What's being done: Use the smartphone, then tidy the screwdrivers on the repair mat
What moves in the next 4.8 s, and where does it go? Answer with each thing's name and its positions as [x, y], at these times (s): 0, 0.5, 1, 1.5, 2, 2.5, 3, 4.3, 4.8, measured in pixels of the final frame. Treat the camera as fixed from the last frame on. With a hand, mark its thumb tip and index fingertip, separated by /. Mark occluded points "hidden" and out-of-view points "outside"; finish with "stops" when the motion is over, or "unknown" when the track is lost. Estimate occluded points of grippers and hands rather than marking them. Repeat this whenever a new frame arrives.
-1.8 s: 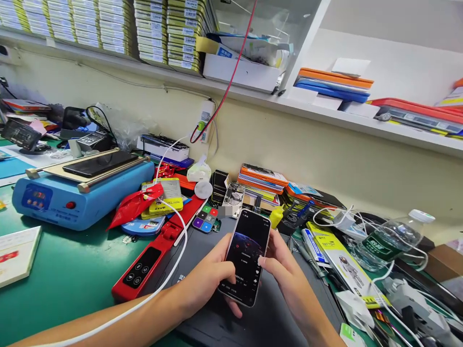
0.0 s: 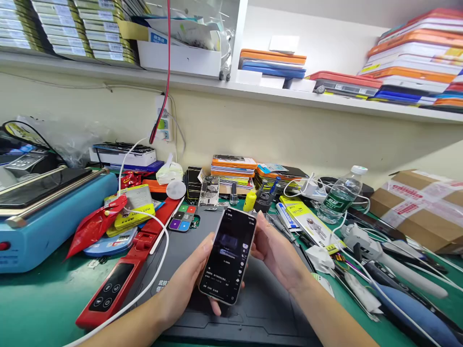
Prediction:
black smartphone: [228, 254] [218, 245] [217, 242] [217, 240] [217, 240] [215, 241] [223, 246] [279, 206] [270, 200]
gray precision screwdriver: [283, 229] [283, 229] [274, 223] [268, 218] [259, 209] [259, 216] [258, 209] [313, 178] [298, 181]
left hand: [215, 237]/[236, 237] [207, 228]/[233, 235] [203, 226]/[230, 232] [200, 225]/[227, 230] [200, 225]/[227, 229] [200, 226]/[223, 227] [205, 227]/[232, 232] [212, 235]/[235, 236] [209, 233]/[231, 243]
right hand: [254, 211]/[246, 236] [277, 203]/[279, 212] unknown

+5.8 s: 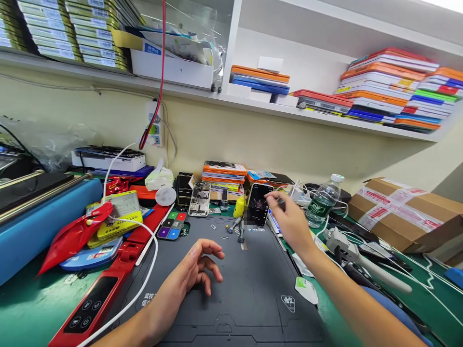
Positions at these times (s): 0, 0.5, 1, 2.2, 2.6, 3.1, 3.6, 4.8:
gray precision screwdriver: [280, 202] [234, 230] [238, 230] [231, 245] [263, 246] [262, 242] [266, 242] [266, 241]
gray precision screwdriver: [234, 226] hidden hidden [224, 230] [221, 234] stops
left hand: [200, 241]/[221, 252] [200, 240]/[219, 251] [198, 241]/[219, 254] [201, 241]/[221, 258] [201, 243]/[210, 250] stops
right hand: [262, 200]/[262, 198] [229, 234]/[228, 228] [233, 233]/[232, 231] [235, 249]/[225, 243] [255, 243]/[249, 229] [254, 240]/[253, 226] [259, 239]/[255, 224] [260, 241]/[259, 229]

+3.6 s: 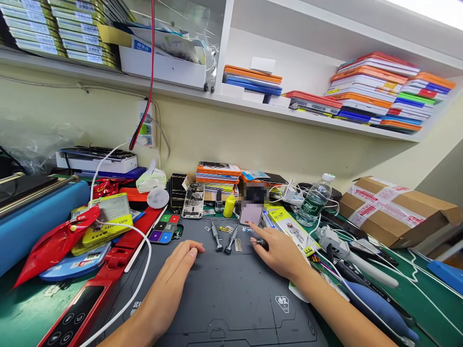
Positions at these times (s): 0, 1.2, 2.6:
gray precision screwdriver: [260, 242] [261, 241] [234, 249]
left hand: [192, 246]/[202, 255] [193, 247]/[203, 255] [198, 254]/[202, 254]
right hand: [254, 240]/[249, 224] [254, 241]/[253, 229] [229, 249]/[227, 240]

